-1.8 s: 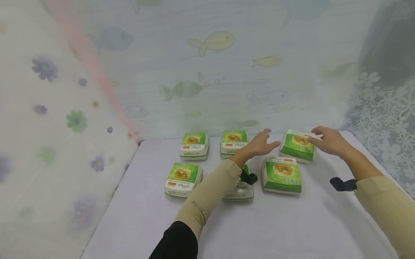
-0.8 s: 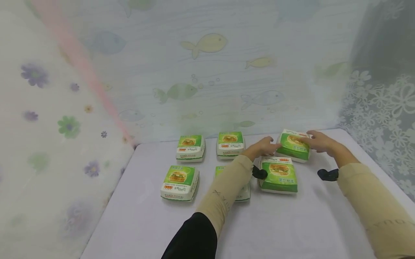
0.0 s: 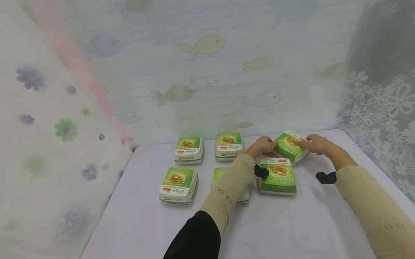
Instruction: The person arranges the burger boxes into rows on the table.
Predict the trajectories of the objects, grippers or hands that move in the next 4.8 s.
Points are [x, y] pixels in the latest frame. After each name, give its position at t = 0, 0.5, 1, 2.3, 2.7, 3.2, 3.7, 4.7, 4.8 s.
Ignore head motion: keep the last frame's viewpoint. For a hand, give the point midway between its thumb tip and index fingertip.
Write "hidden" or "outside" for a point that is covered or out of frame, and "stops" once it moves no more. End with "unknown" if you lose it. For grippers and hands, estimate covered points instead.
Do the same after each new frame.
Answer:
green and white burger box: [292, 146] [291, 146] [289, 146] [288, 147] [288, 148] [290, 148] [289, 147] [285, 143] [284, 143]

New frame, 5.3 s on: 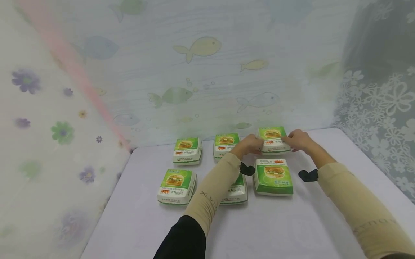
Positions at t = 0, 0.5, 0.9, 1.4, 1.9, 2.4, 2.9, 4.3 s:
left hand: [259, 142] [257, 143] [258, 144] [254, 139] [254, 146] [256, 158] [258, 164] [263, 167]
right hand: [284, 139] [282, 139] [282, 140] [286, 140] [290, 144] [287, 154] [282, 162] [282, 165]

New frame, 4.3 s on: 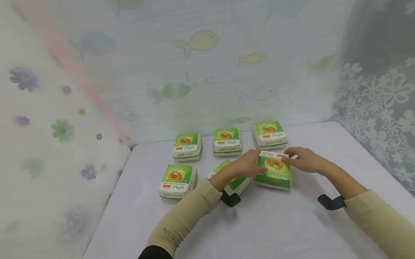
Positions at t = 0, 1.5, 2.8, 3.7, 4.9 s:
green and white burger box: [273, 170] [275, 168] [276, 168] [279, 167] [282, 167]
right hand: [280, 158] [277, 155] [285, 160] [289, 162] [295, 159]

